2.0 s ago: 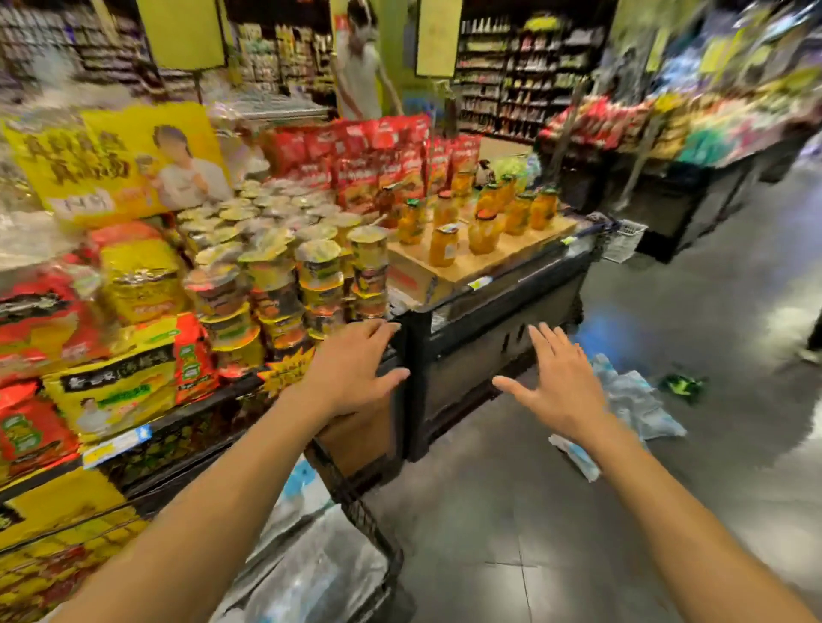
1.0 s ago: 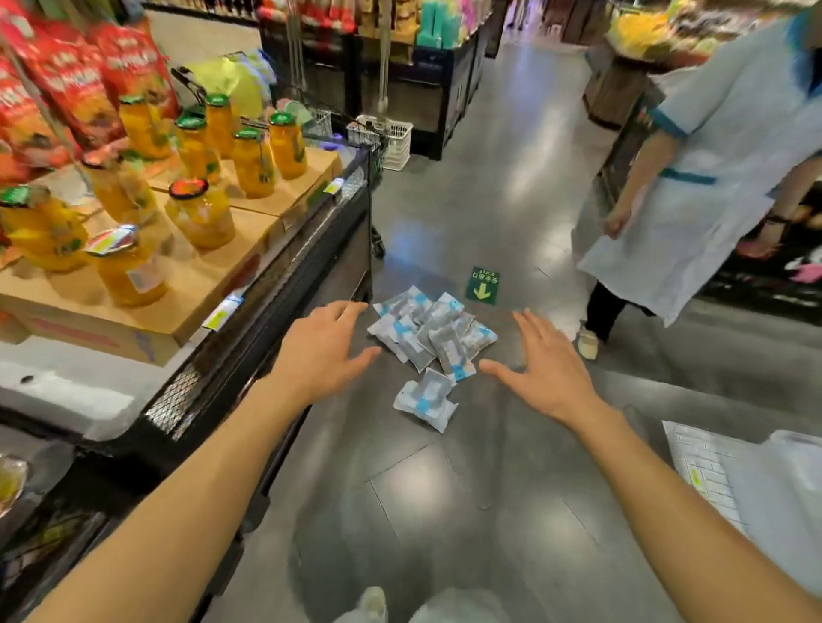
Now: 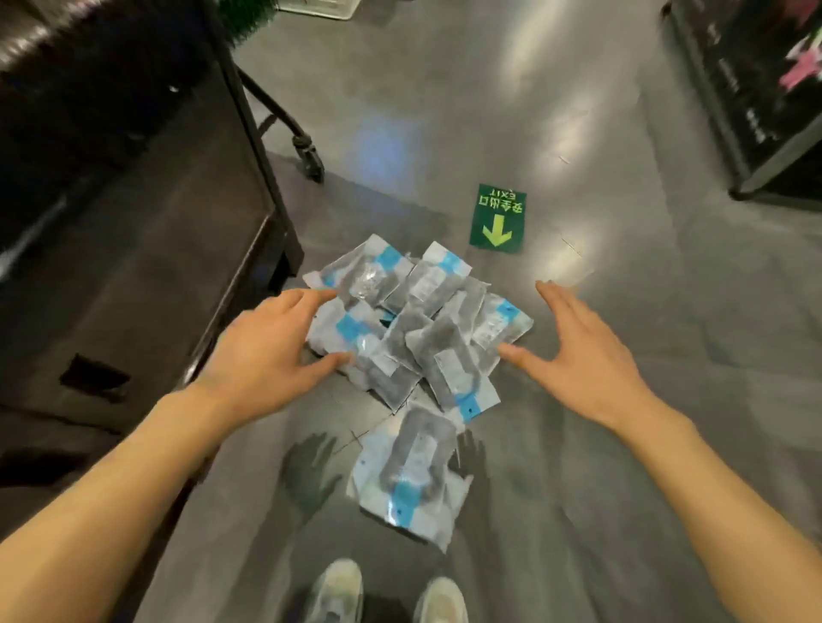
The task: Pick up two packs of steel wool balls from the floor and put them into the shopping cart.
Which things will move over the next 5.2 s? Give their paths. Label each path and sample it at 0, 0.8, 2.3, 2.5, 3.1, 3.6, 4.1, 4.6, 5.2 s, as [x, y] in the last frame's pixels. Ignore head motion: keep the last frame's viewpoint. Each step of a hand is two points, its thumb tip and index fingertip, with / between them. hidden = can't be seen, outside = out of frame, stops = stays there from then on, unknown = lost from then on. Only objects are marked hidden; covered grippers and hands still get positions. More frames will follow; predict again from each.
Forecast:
white and blue steel wool pack: [414, 469] [414, 469] [477, 450] [490, 433] hidden hidden hidden hidden hidden
white and blue steel wool pack: [406, 495] [406, 495] [385, 483] [389, 426] hidden hidden hidden hidden hidden
left hand: [353, 350]/[330, 292] [371, 415]/[366, 376] [402, 486]/[407, 459] [400, 423]/[398, 400] unknown
right hand: [497, 344]/[538, 278] [444, 422]/[457, 435] [481, 432]/[486, 416] [500, 419]/[503, 405] unknown

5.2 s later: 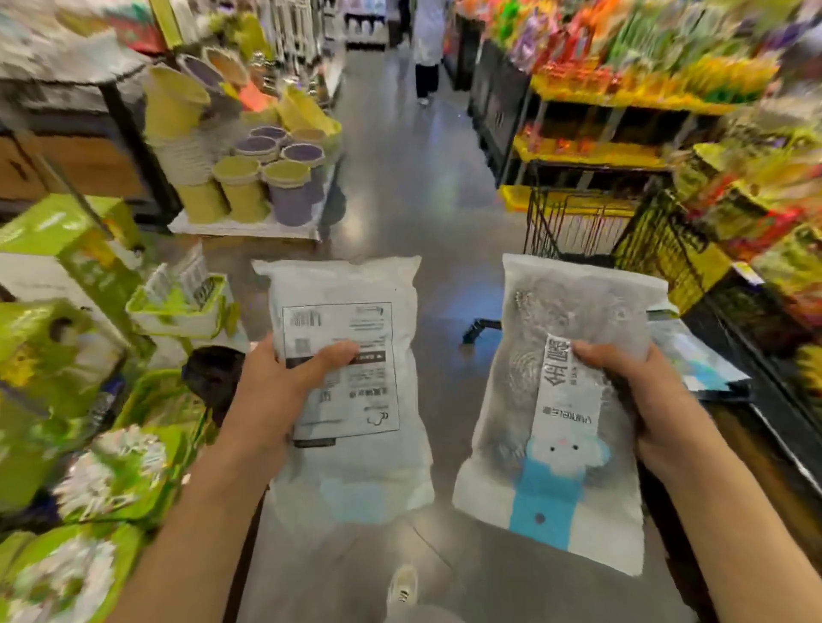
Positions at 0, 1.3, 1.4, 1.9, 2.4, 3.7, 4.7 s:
white and blue steel wool pack: [563, 409] [654, 238] [669, 244] [660, 313] [631, 346] hidden hidden
white and blue steel wool pack: [344, 385] [577, 179] [598, 185] [627, 220] [592, 266] hidden hidden
left hand: [354, 349]/[344, 326] [594, 170]/[594, 165] [614, 178]/[616, 174] [642, 222]/[650, 221] [598, 271]/[625, 282] outside unknown
right hand: [574, 350]/[570, 329] [678, 216]/[692, 221] [689, 227]/[704, 228] [652, 300]/[675, 301] [616, 332]/[639, 336] outside unknown

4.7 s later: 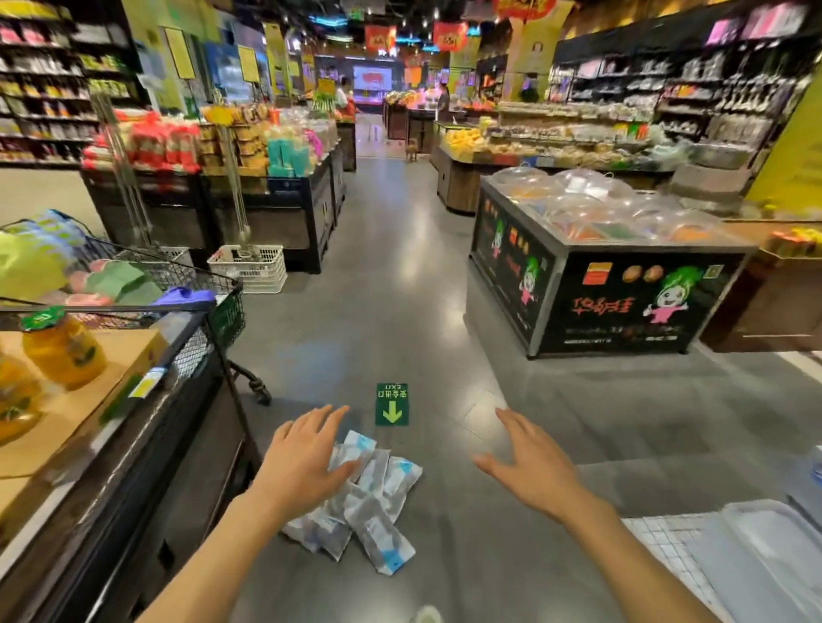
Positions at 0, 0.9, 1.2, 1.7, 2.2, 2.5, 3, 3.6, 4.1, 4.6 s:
white and blue steel wool pack: [376, 529] [376, 529] [376, 529] [377, 530] [380, 528] [391, 509] [398, 500] [406, 435] [438, 277] [531, 252]
white and blue steel wool pack: [344, 498] [344, 498] [344, 498] [344, 498] [344, 498] [356, 502] [361, 509] [355, 436] [356, 289] [439, 242]
left hand: [359, 453]/[341, 398] [366, 449]/[359, 427] [362, 474]/[356, 453] [349, 489]/[339, 470] [342, 517]/[345, 520] [360, 496]/[355, 504] [364, 497]/[356, 489] [360, 430]/[355, 421] [365, 272]/[359, 267] [446, 231]/[445, 222]
right hand: [470, 451]/[499, 404] [399, 445]/[408, 421] [391, 473]/[398, 448] [377, 519]/[390, 510] [378, 527]/[377, 523] [390, 507]/[390, 504] [396, 496]/[400, 492] [404, 431]/[409, 428] [435, 273]/[442, 273] [533, 247]/[548, 248]

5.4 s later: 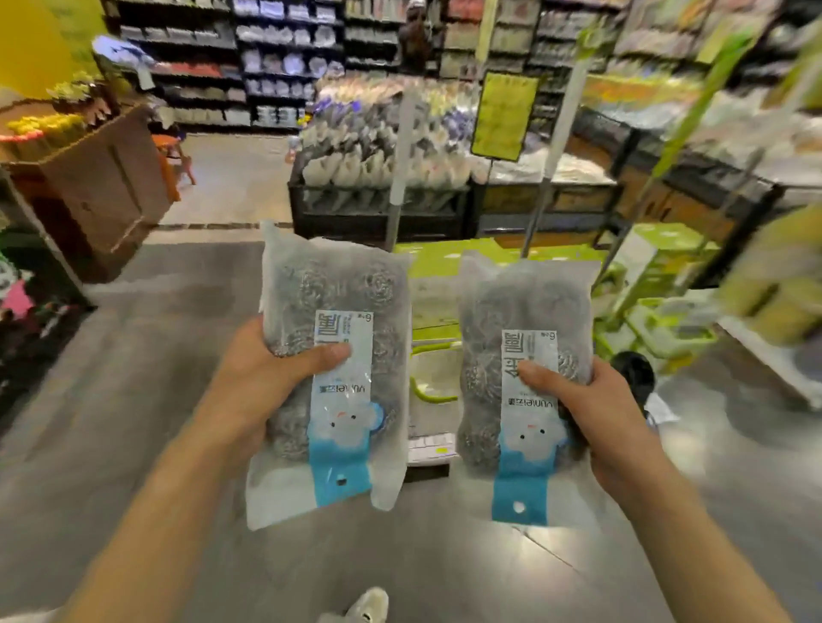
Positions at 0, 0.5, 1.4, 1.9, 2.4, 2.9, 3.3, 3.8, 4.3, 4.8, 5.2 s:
white and blue steel wool pack: [527, 388] [792, 470] outside outside outside outside outside outside outside outside hidden
white and blue steel wool pack: [334, 372] [596, 331] outside outside outside outside outside outside outside hidden hidden
left hand: [349, 356]/[334, 326] [618, 316]/[618, 295] outside outside outside outside outside outside outside unknown
right hand: [520, 374]/[526, 352] [797, 407]/[808, 404] outside outside unknown

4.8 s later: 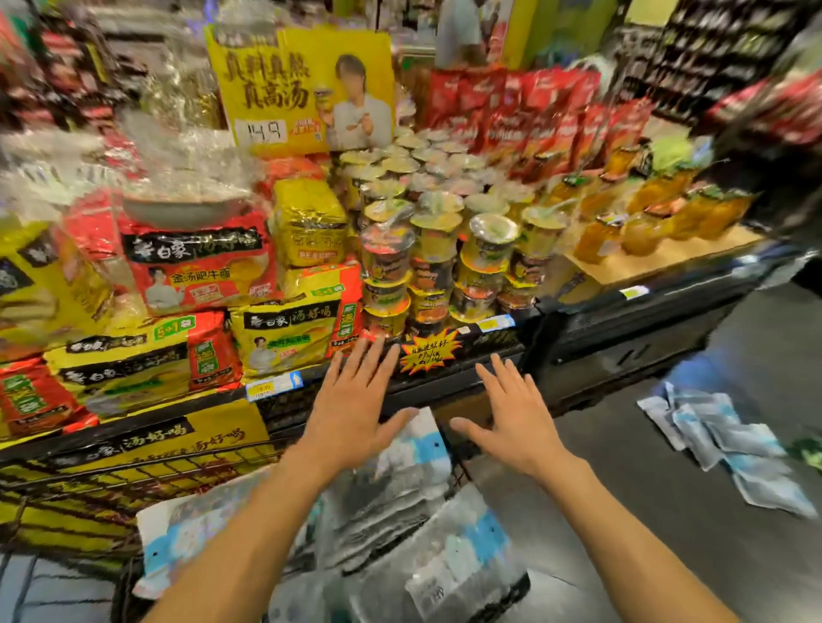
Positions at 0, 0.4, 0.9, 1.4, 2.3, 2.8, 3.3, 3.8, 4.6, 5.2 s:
white and blue steel wool pack: [771, 486] [771, 486] [771, 486] [771, 486] [771, 486] [771, 486] [771, 486] [773, 492] [768, 517] [781, 479]
left hand: [418, 407]/[395, 342] [701, 412]/[654, 332] outside outside outside outside [801, 436]/[802, 423] [756, 429]/[752, 417] [712, 445]/[710, 434] [717, 443]/[721, 439]
right hand: [450, 420]/[477, 359] [780, 451]/[779, 391] outside outside outside outside [807, 461]/[821, 451] [785, 488]/[790, 482] [771, 511]/[765, 500] [789, 483]/[786, 477]

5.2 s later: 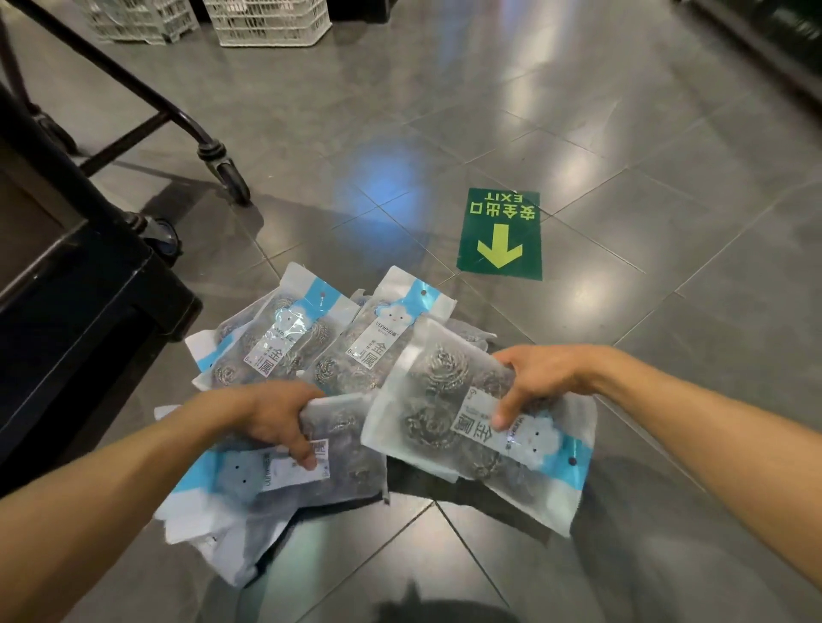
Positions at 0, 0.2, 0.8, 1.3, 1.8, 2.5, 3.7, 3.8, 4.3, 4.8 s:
white and blue steel wool pack: [482, 424] [478, 346] outside hidden hidden hidden hidden hidden hidden hidden
white and blue steel wool pack: [276, 462] [296, 389] outside hidden hidden hidden hidden hidden hidden hidden
left hand: [310, 468]/[322, 426] [326, 379]/[317, 352] outside unknown
right hand: [501, 430]/[485, 399] [486, 348]/[478, 331] outside unknown

